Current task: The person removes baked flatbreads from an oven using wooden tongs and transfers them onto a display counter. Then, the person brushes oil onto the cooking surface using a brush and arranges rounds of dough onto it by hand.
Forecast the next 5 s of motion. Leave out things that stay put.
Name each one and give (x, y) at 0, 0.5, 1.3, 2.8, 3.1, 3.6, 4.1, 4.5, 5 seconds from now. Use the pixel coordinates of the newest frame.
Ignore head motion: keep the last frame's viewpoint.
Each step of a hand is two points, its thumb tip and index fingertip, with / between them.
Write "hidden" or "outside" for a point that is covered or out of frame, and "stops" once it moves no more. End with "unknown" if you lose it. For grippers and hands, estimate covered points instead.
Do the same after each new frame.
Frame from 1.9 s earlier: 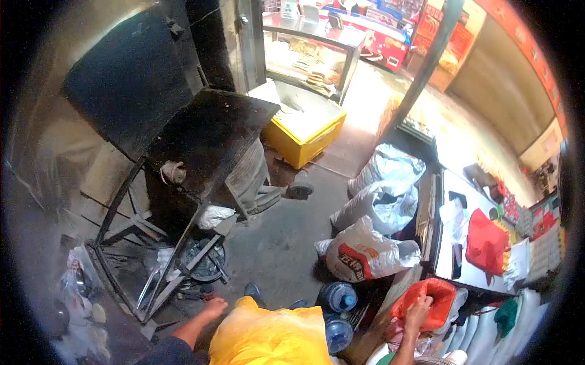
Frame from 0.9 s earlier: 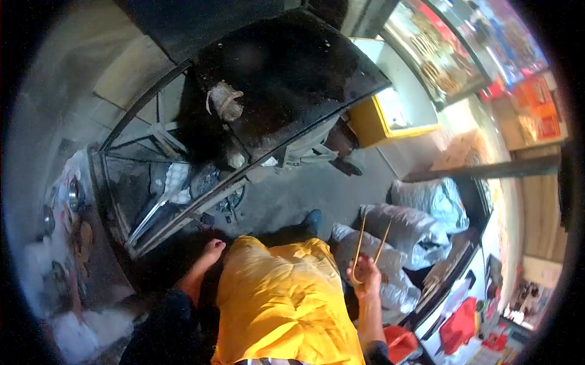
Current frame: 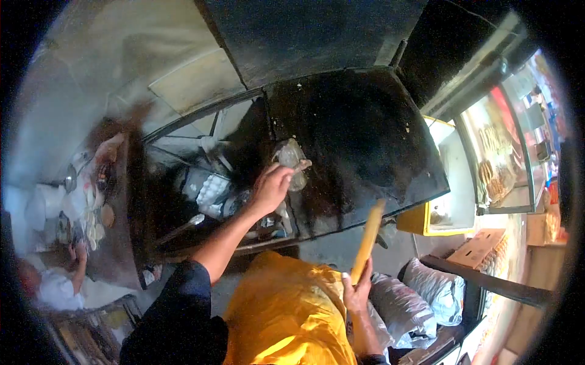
wooden tongs: (367, 243) (336, 238) (306, 235) (425, 213) (425, 161) (369, 95) (370, 95) (394, 116) (498, 196)
black metal griddle lid: (352, 146) (352, 146) (353, 153) (228, 178) stops
grimy cloth rag: (292, 163) (292, 161) (286, 168) (148, 206) stops
round flatbread: hidden hidden hidden (347, 102) (347, 102) (347, 102) (346, 103) (368, 100) (494, 171)
left hand: (290, 177)/(291, 171) (301, 167)/(308, 158) (302, 170)/(296, 168) (283, 331)/(281, 326) (276, 310)/(280, 306) (282, 307)/(288, 305) (299, 305)/(293, 308) (299, 288)/(298, 285) (366, 274)/(362, 276)
right hand: (345, 274)/(370, 256) (310, 266)/(338, 254) (287, 264)/(316, 258) (430, 238)/(439, 220) (436, 176)/(440, 158) (387, 88)/(381, 79) (385, 97)/(379, 84) (419, 133)/(413, 127) (497, 204)/(492, 207)

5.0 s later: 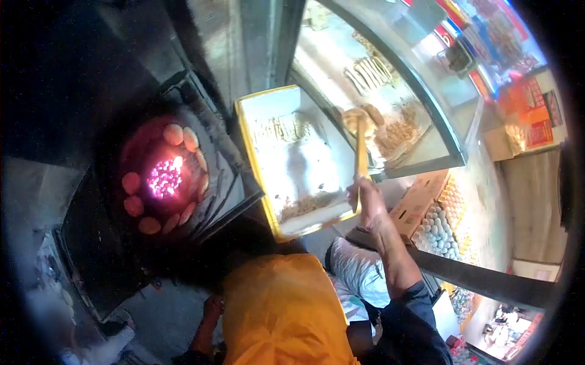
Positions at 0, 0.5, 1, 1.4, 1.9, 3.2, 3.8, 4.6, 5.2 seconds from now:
wooden tongs: (361, 162) (370, 137) (252, 208) (205, 236) (197, 232) (169, 209) (163, 147) (159, 116) (134, 167)
round flatbread: (171, 223) (171, 223) (171, 223) (171, 223) (171, 223) (171, 223) (149, 152) (134, 159) (139, 166)
left hand: (219, 296)/(221, 297) (238, 301)/(240, 304) (221, 304)/(226, 306) (189, 303)/(193, 303) (200, 308)/(199, 308) (200, 314)/(200, 314) (190, 309)/(191, 306) (196, 312)/(195, 310) (193, 314)/(194, 314)
right hand: (361, 176)/(353, 183) (379, 121)/(370, 123) (274, 240)/(271, 236) (214, 264)/(223, 254) (210, 257)/(212, 245) (171, 208)/(185, 205) (169, 150)/(180, 137) (165, 122)/(181, 103) (143, 171)/(143, 160)

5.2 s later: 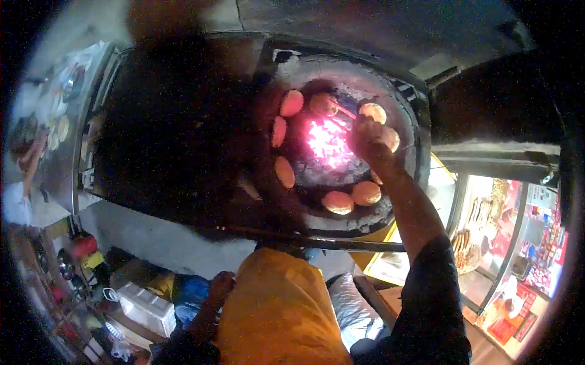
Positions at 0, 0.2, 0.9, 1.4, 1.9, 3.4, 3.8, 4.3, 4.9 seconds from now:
wooden tongs: (344, 116) (331, 101) (354, 93) (399, 97) (392, 275) (367, 227) (356, 219) (385, 217) (383, 212)
round flatbread: (338, 203) (338, 203) (338, 203) (338, 203) (338, 203) (338, 203) (329, 200) (314, 194) (314, 194)
left hand: (234, 281)/(233, 278) (230, 279)/(231, 281) (232, 273)/(236, 274) (236, 275)/(235, 272) (246, 280)/(246, 280) (197, 248)/(199, 249) (183, 238)/(186, 239) (190, 241)/(192, 240) (193, 245)/(198, 246)
right hand: (354, 136)/(364, 125) (343, 121)/(344, 115) (374, 99)/(377, 88) (411, 129)/(424, 124) (383, 299)/(389, 290) (376, 252)/(386, 248) (362, 229)/(380, 230) (390, 233)/(402, 221) (401, 228)/(412, 230)

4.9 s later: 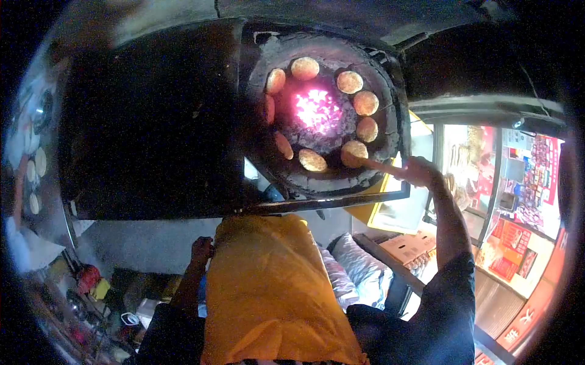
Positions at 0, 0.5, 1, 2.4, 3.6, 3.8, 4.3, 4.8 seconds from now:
wooden tongs: (379, 166) (385, 151) (384, 167) (374, 223) (388, 232) (344, 282) (324, 296) (316, 279)
black metal griddle lid: (155, 120) (155, 120) (155, 120) (155, 120) (161, 122) (166, 121) (184, 111) (309, 115)
left hand: (205, 239)/(209, 239) (202, 246)/(207, 244) (210, 241)/(213, 243) (207, 236)/(212, 238) (73, 147)/(77, 145) (76, 144)/(80, 142) (91, 132)/(97, 127) (238, 106)/(232, 111)
right hand: (398, 176)/(407, 177) (392, 159)/(407, 163) (399, 174)/(402, 185) (394, 251)/(383, 246) (397, 266)/(386, 262) (355, 306)/(351, 299) (328, 311)/(328, 312) (324, 293)/(317, 291)

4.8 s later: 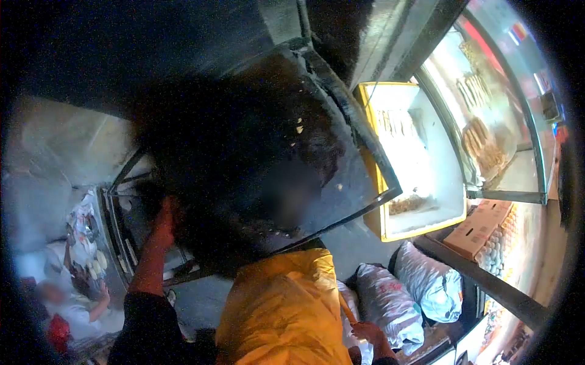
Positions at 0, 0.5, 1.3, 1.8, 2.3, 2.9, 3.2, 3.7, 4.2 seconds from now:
wooden tongs: (348, 312) (355, 302) (318, 346) (336, 338) (340, 355) (327, 353) (333, 352) (337, 354) (330, 354)
black metal griddle lid: (261, 160) (282, 150) (273, 148) stops
grimy cloth rag: (175, 212) (190, 209) stops
left hand: (165, 199)/(178, 198) (193, 207)/(195, 198) (196, 292)/(197, 293) (265, 307)/(269, 300) (230, 291)/(229, 292) (271, 298)/(272, 297) (236, 289)/(235, 292) (272, 298)/(272, 297) (244, 283)/(243, 286)
right hand: (358, 325)/(353, 324) (355, 316)/(348, 317) (312, 354)/(308, 358) (328, 349)/(331, 347) (329, 364)/(326, 361) outside/(315, 363) (317, 364)/(320, 363) (318, 364)/(323, 364) (312, 364)/(316, 364)

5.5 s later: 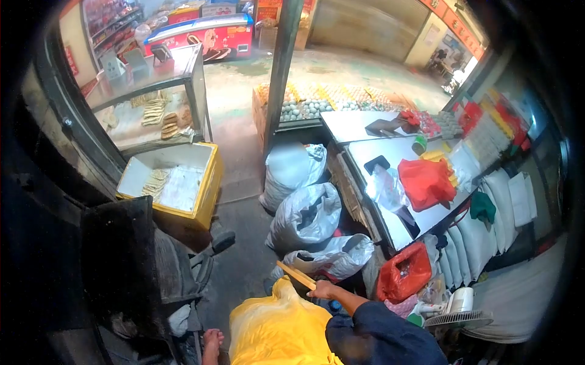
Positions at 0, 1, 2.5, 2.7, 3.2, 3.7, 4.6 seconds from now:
wooden tongs: (298, 276) (318, 363) outside outside outside outside outside
left hand: (217, 330)/(218, 330) (212, 362)/(212, 364) outside outside outside outside outside
right hand: (307, 294)/(317, 290) outside outside outside outside (414, 316)/(420, 311) (418, 309)/(421, 307)

